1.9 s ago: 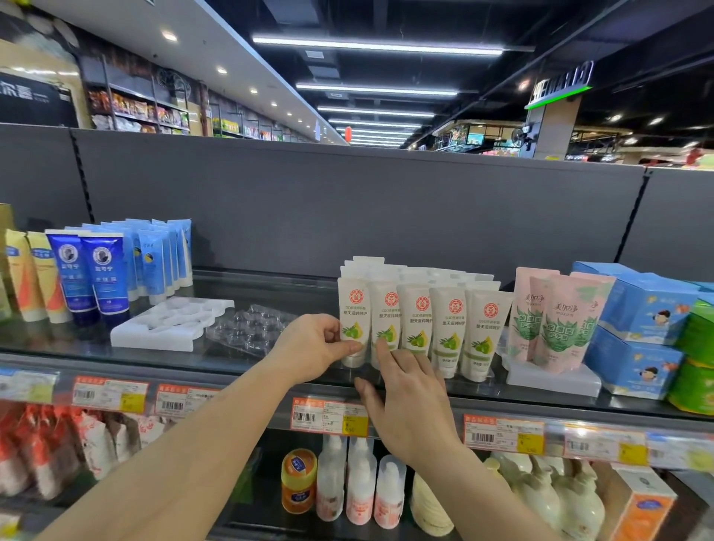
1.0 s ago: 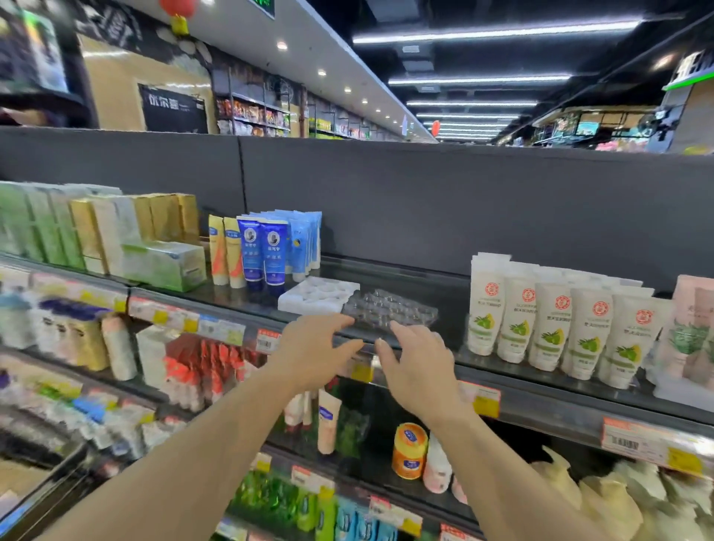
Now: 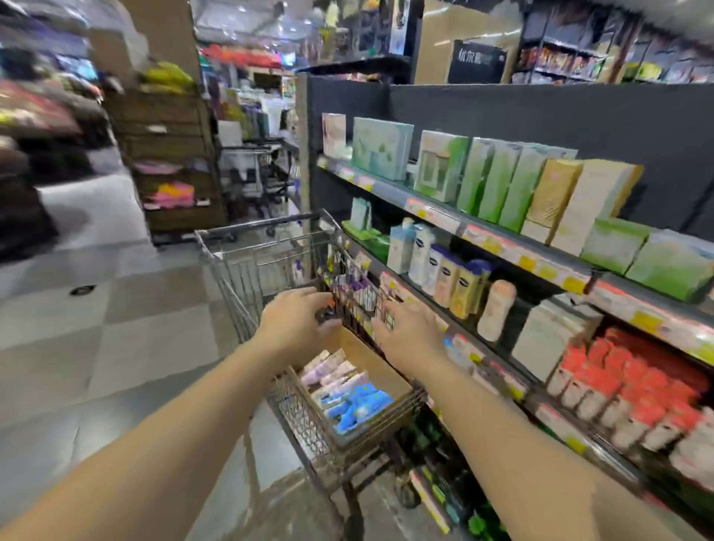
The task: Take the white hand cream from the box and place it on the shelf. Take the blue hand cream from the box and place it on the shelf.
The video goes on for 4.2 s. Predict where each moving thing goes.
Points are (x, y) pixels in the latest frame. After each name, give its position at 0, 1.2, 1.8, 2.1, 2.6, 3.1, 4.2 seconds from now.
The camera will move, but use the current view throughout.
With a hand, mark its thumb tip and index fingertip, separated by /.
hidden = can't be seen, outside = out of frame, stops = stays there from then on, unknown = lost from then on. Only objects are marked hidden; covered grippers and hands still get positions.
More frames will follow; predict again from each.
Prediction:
light blue hand cream tube: hidden hidden hidden hidden (350, 393) (344, 395) (634, 368)
light blue hand cream tube: hidden (340, 404) (340, 404) (340, 404) (378, 401) (378, 398) outside
left hand: (343, 317)/(331, 289) (345, 326)/(347, 321) (330, 402)/(333, 399) (330, 399)/(331, 398) (339, 400)/(341, 394) (334, 404)/(333, 404) (626, 392)/(638, 392)
right hand: (375, 317)/(387, 313) (367, 333)/(376, 334) (354, 391)/(363, 392) (348, 393)/(357, 397) (362, 382)/(363, 387) (366, 379)/(370, 381) (687, 442)/(698, 437)

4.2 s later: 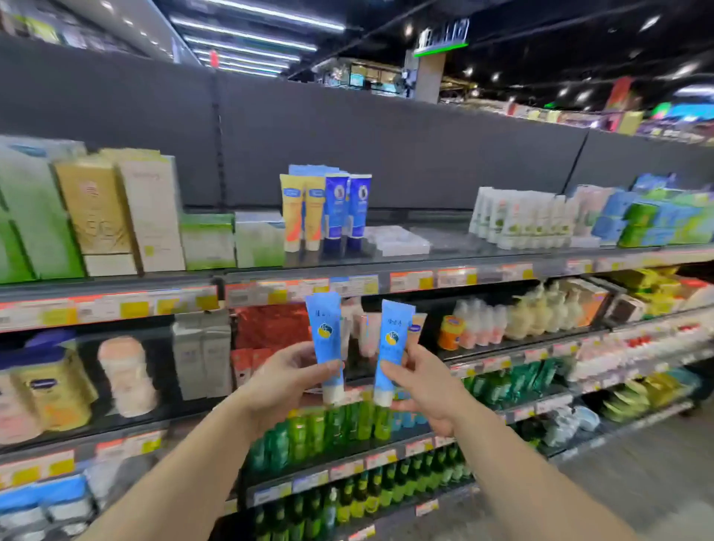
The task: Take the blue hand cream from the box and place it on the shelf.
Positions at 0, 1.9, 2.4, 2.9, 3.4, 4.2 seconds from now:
light blue hand cream tube: (327, 344) (457, 196) (465, 194) (469, 188) (490, 198) (490, 198)
light blue hand cream tube: (392, 349) (490, 221) (496, 218) (496, 209) (478, 205) (460, 206)
left hand: (345, 371)/(343, 360) (459, 215)/(455, 217) (462, 219)/(463, 216) (466, 218)/(460, 214) (473, 204)/(469, 204) (457, 210)/(451, 201)
right hand: (380, 365)/(377, 355) (485, 224)/(478, 221) (489, 221)/(485, 218) (487, 215)/(482, 210) (466, 214)/(465, 208) (469, 240)/(462, 242)

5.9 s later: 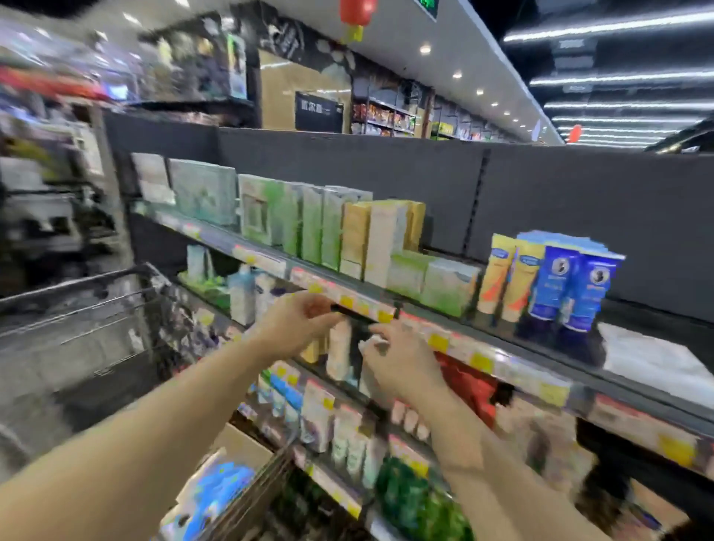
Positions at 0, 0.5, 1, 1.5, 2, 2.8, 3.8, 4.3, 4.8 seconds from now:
light blue hand cream tube: hidden hidden hidden hidden (216, 484) (219, 485) (228, 370) (381, 385) (665, 355)
light blue hand cream tube: hidden hidden hidden (221, 479) (221, 479) (240, 467) (249, 380) (440, 450) outside
left hand: (346, 317)/(335, 317) (155, 372)/(145, 346) (166, 362)/(162, 341) (197, 429)/(206, 417) (204, 496)/(199, 502) (213, 479)/(210, 479) (221, 381)/(227, 376) (379, 418)/(383, 393) (693, 390)/(693, 381)
right hand: (363, 339)/(365, 330) (183, 363)/(201, 348) (188, 359)/(206, 347) (215, 410)/(232, 403) (215, 479)/(232, 469) (226, 467)/(235, 471) (231, 384)/(242, 389) (405, 466)/(417, 472) outside

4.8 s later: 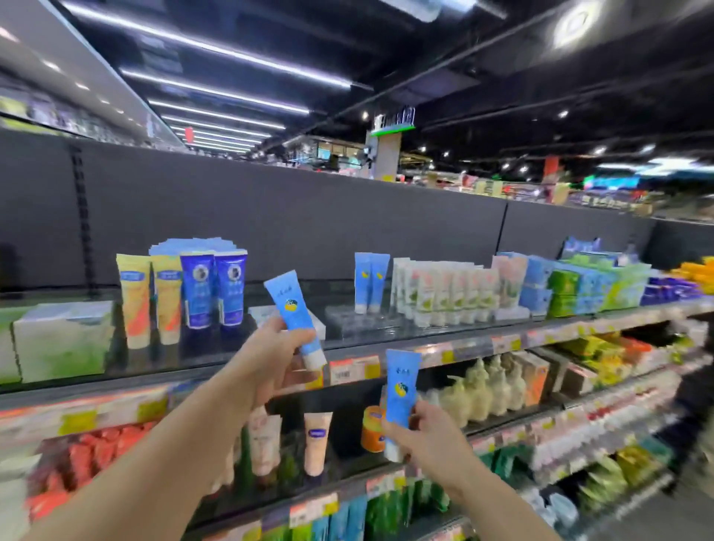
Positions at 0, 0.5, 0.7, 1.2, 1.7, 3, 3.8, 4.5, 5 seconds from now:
light blue hand cream tube: (296, 318) (339, 267) (341, 275) (347, 281) (346, 281) (331, 273) (335, 281) stops
light blue hand cream tube: (399, 402) (400, 294) (388, 286) (378, 286) (372, 287) (380, 278) stops
left hand: (315, 335)/(314, 328) (351, 284)/(339, 273) (353, 292)/(342, 282) (358, 298)/(347, 288) (357, 297)/(346, 290) (335, 276)/(328, 273) (341, 286)/(332, 281) (334, 282)/(322, 273) (301, 308)/(289, 292)
right hand: (380, 425)/(388, 423) (388, 303)/(390, 302) (382, 294)/(382, 289) (375, 297)/(373, 289) (369, 298)/(368, 288) (366, 304)/(359, 301) (364, 303)/(359, 298) (353, 302)/(349, 295) (332, 328)/(331, 315)

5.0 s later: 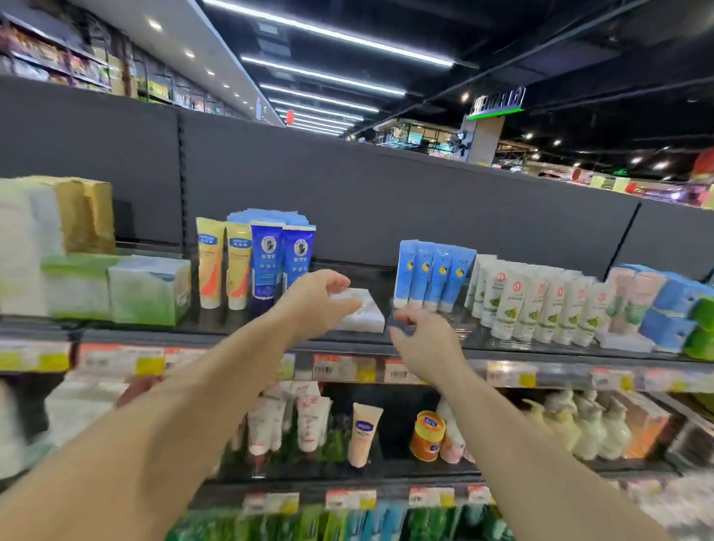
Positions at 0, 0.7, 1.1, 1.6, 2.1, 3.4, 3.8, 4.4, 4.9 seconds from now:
light blue hand cream tube: hidden hidden hidden outside outside outside outside outside (118, 443)
left hand: (359, 297)/(349, 278) outside outside outside outside outside outside outside outside
right hand: (390, 325)/(392, 310) outside outside outside outside outside outside outside (66, 479)/(71, 465)

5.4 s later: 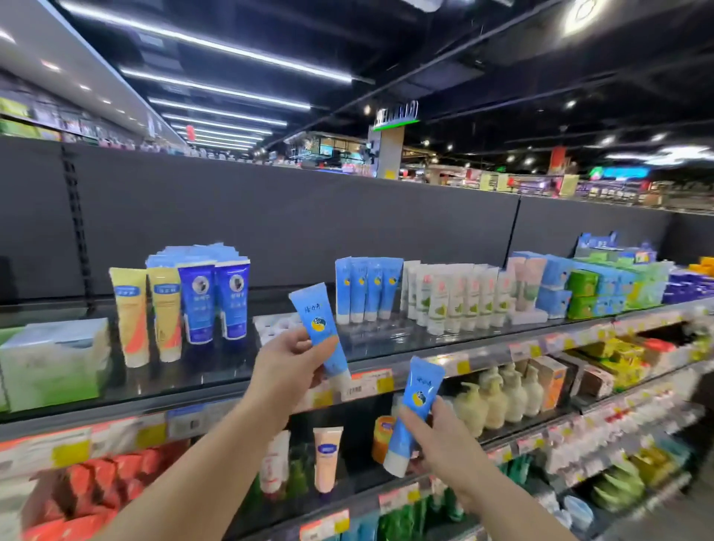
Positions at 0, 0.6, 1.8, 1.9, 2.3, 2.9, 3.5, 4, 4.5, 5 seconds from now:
light blue hand cream tube: (321, 334) (387, 283) (399, 290) (398, 289) (398, 290) (398, 290) (398, 290) (398, 290) (398, 290) hidden
light blue hand cream tube: (413, 414) (437, 312) (455, 276) (451, 277) (419, 282) (386, 285) (387, 290) (389, 290) (396, 288) hidden
left hand: (334, 339)/(334, 336) (394, 287)/(385, 297) (408, 292)/(392, 290) (407, 292)/(391, 291) (385, 315)/(392, 297) (390, 301)/(379, 296) (388, 309)/(378, 301) (390, 308)/(375, 303) (366, 317)/(348, 308) outside
right hand: (397, 407)/(400, 412) (426, 310)/(431, 311) (437, 279)/(452, 270) (434, 279)/(446, 270) (403, 286)/(411, 275) (395, 326)/(388, 326) (395, 329)/(388, 328) (396, 328)/(390, 329) (372, 328)/(365, 325) outside

